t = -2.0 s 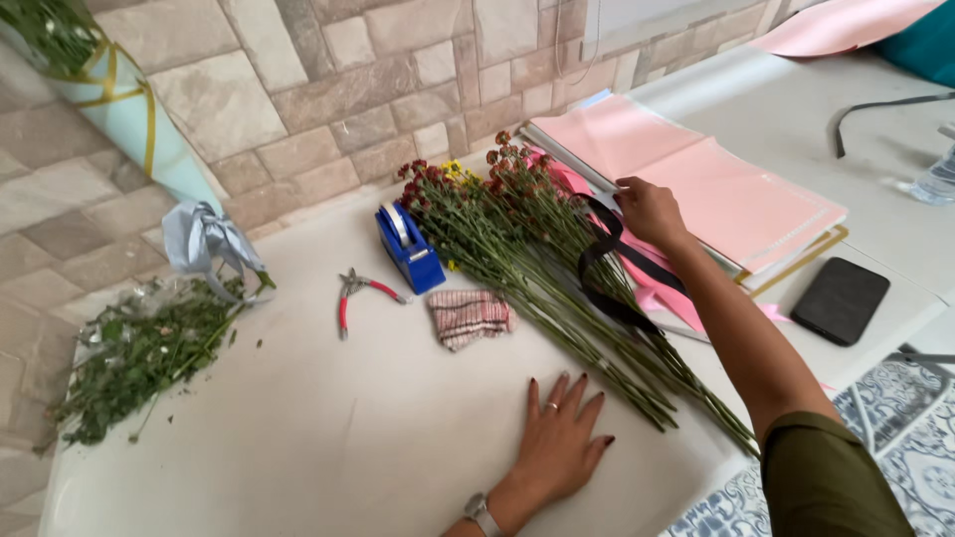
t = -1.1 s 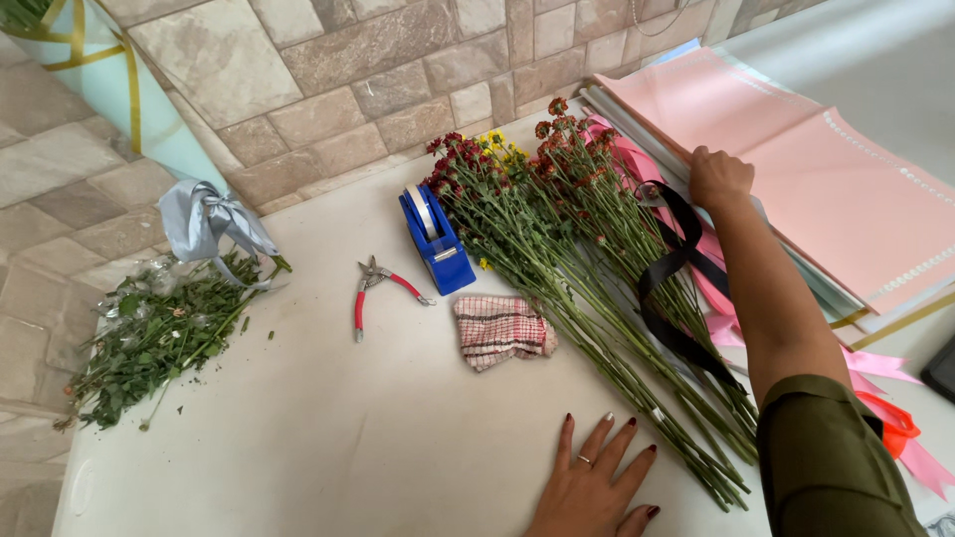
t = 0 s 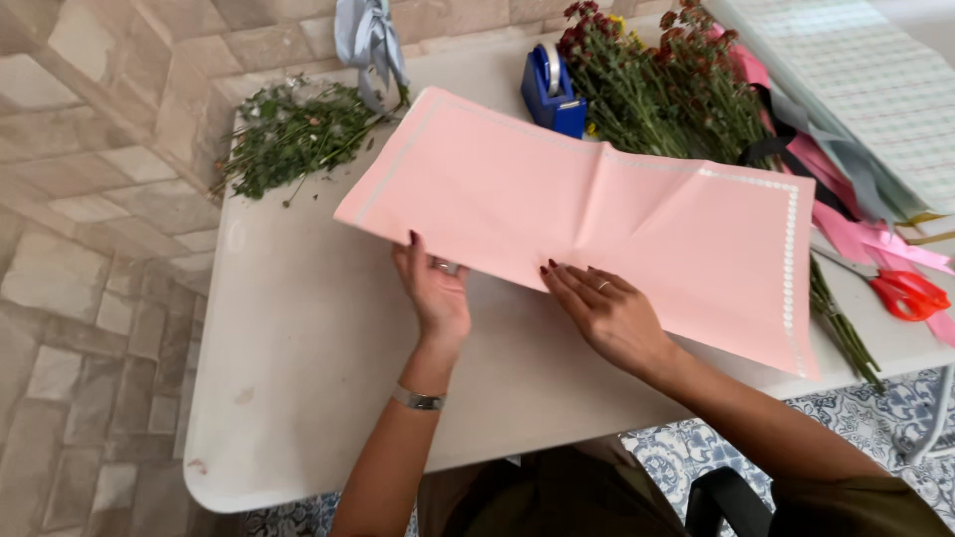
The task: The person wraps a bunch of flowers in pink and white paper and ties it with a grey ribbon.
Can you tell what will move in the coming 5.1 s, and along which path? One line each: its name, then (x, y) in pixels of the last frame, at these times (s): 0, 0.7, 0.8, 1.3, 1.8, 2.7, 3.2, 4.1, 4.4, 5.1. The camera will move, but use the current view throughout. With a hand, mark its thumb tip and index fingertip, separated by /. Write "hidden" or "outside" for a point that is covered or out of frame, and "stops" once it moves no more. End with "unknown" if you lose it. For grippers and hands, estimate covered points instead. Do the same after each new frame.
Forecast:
pink and white wrapping paper sheet: (585, 221) (457, 258) (450, 257) (438, 255) (436, 253) (420, 258) (431, 341) (472, 327) (468, 324) (459, 319)
left hand: (413, 238)/(407, 233) (267, 314)/(234, 308) (262, 321)/(228, 312) (251, 331)/(222, 315) (254, 335)/(224, 322) (254, 331)/(227, 319) (225, 306)/(243, 289) (271, 350)/(282, 305) (268, 352)/(274, 307) (257, 345)/(252, 347)
right hand: (566, 291)/(543, 272) (467, 292)/(451, 258) (474, 236)/(463, 203) (428, 202)/(440, 178) (426, 201)/(448, 169) (407, 142)/(429, 161) (470, 498)/(468, 494) (645, 235)/(671, 201) (638, 224)/(671, 196) (610, 181)/(638, 192)

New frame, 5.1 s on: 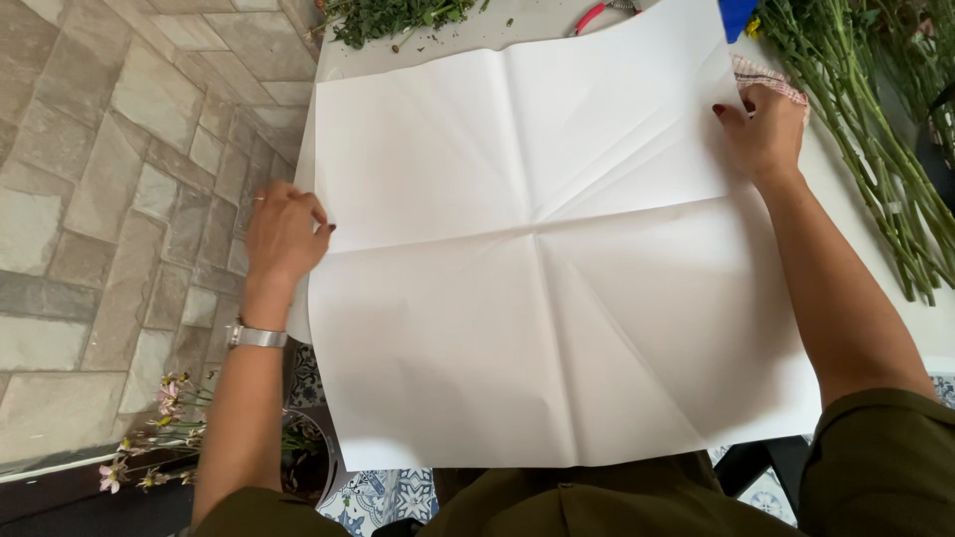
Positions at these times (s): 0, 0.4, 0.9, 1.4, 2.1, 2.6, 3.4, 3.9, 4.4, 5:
pink and white wrapping paper sheet: (534, 231) (534, 229) (543, 219) (540, 223) (548, 225) (556, 229) (556, 240) (567, 214) (554, 211) (536, 212)
left hand: (326, 225)/(320, 226) (440, 245)/(428, 189) (449, 259)/(421, 210) (470, 287)/(442, 233) (480, 298)/(474, 243) (476, 311)/(478, 249) (393, 306)/(396, 330) (404, 232)/(379, 247) (331, 301)/(343, 303) (324, 258)/(328, 261)
right hand: (723, 108)/(756, 123) (710, 82)/(723, 78) (552, 261)/(556, 199) (564, 286)/(556, 222) (631, 370)/(595, 297) (711, 349)/(655, 374) (767, 286)/(745, 285) (714, 206)/(721, 227) (697, 208)/(740, 247) (696, 207)/(738, 218)

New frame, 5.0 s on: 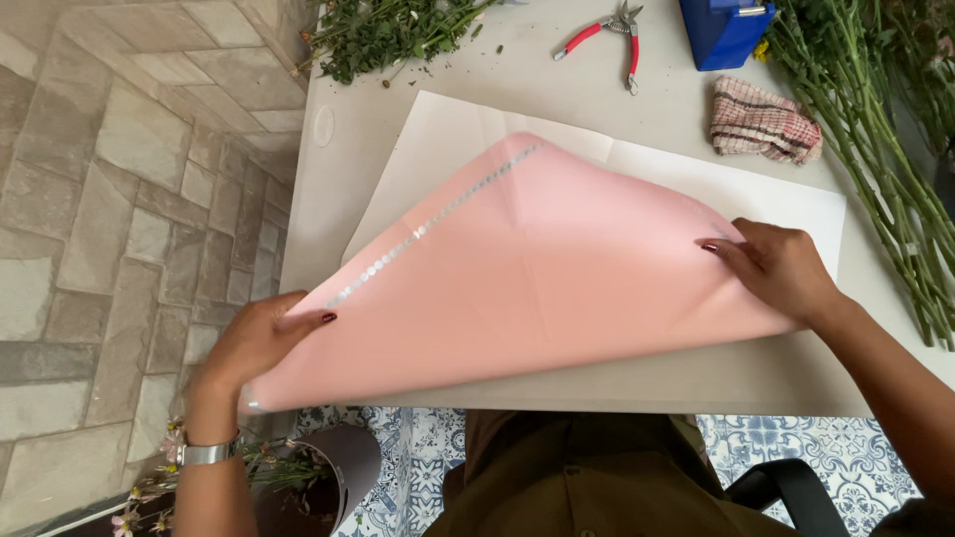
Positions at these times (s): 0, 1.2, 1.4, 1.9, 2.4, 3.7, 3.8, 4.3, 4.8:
pink and white wrapping paper sheet: (545, 261) (533, 250) (534, 252) (536, 253) (534, 249) (530, 251) (531, 251) (524, 251) (524, 265)
left hand: (327, 319)/(331, 319) (510, 336)/(478, 274) (509, 336)/(477, 275) (564, 357)/(527, 280) (576, 343)/(541, 275) (379, 313)/(326, 285) (365, 313)/(310, 285) (405, 325)/(311, 284) (419, 331)/(320, 289)
right hand: (711, 248)/(756, 261) (731, 240)/(742, 223) (766, 292)/(772, 262) (780, 310)/(781, 277) (784, 309)/(794, 285) (625, 350)/(614, 279) (653, 346)/(643, 274) (733, 326)/(710, 267) (422, 120)/(422, 154)

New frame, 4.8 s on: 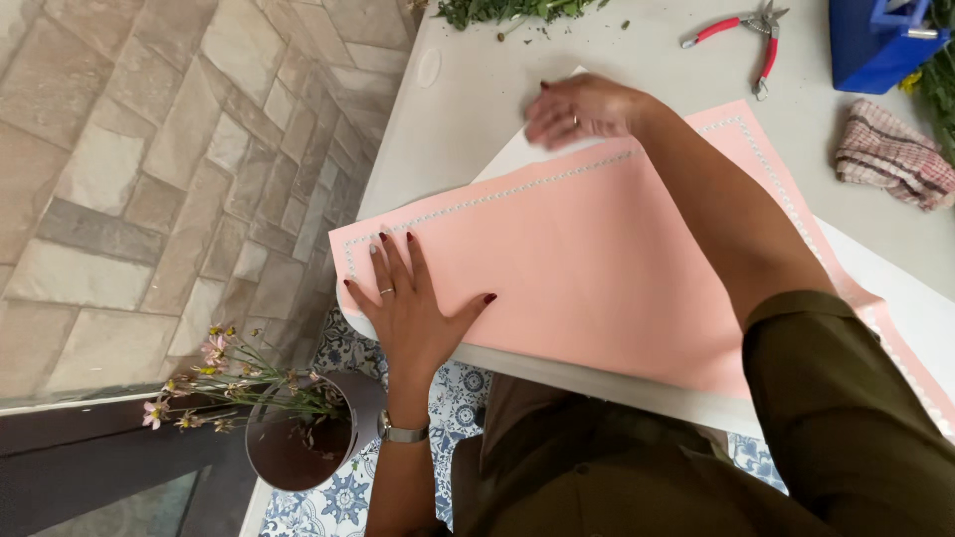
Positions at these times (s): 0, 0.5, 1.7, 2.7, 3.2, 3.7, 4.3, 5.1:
pink and white wrapping paper sheet: (619, 254) (622, 259) (658, 256) (641, 244) (626, 240) (619, 242) (610, 247) (601, 249)
left hand: (492, 296)/(408, 231) (492, 294)/(407, 232) (470, 286)/(412, 243) (468, 301)/(404, 264) (643, 346)/(621, 273) (640, 348)/(618, 276) stops
right hand: (540, 85)/(529, 121) (529, 181)/(510, 135) (875, 342)/(863, 314) (782, 327)/(802, 263) (797, 299)/(817, 240) (681, 287)/(666, 240) (664, 102)/(704, 60) (659, 115)/(656, 93)

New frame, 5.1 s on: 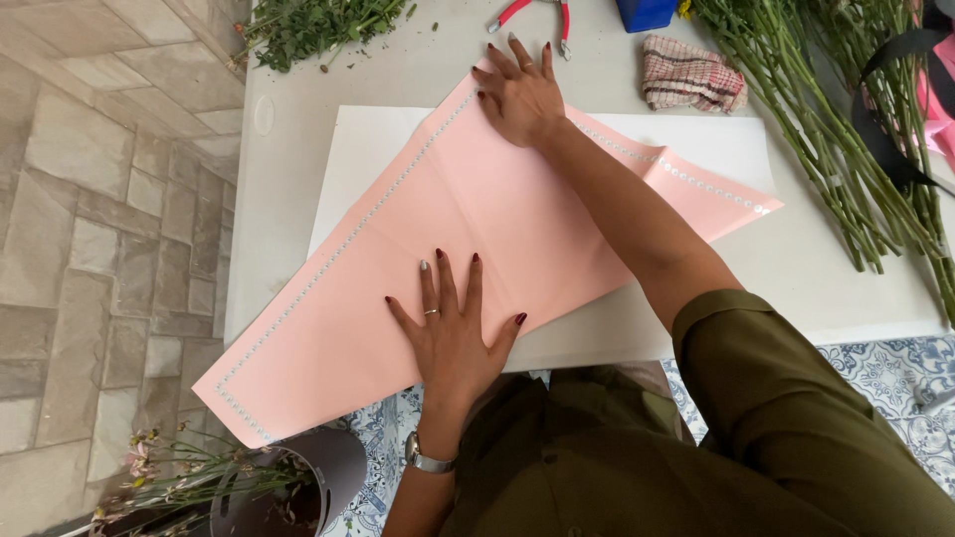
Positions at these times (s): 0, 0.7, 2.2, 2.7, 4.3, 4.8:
bunch of orange-red flowers: (873, 90) (873, 90) (873, 90) (873, 90) outside outside
black ribbon: (877, 78) (877, 78) (877, 78) (890, 82) outside outside
right hand: (482, 94)/(474, 75) (476, 89)/(490, 49) (676, 204)/(662, 179) (895, 86)/(898, 33) (890, 190)/(928, 169) (904, 178)/(931, 176)

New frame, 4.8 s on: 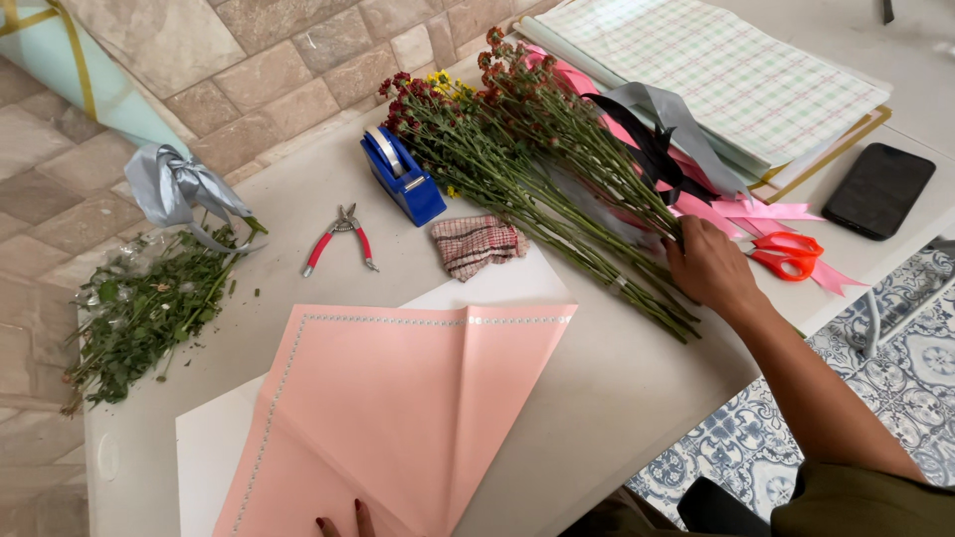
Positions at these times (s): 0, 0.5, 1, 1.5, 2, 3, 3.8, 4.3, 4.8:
pink and white wrapping paper sheet: hidden (365, 441) (352, 475) (374, 535) (382, 526) (390, 536) outside (347, 486) (384, 390)
bunch of orange-red flowers: (582, 142) (611, 123) (435, 279) (326, 474) (312, 488) (308, 458) (181, 431) stops
right hand: (668, 248)/(686, 237) (709, 247)/(723, 248) (623, 399)/(625, 373) (548, 502)/(535, 471) (517, 497)/(505, 468) (425, 511)/(386, 482) outside (495, 526)/(479, 527) (492, 404)/(522, 423)

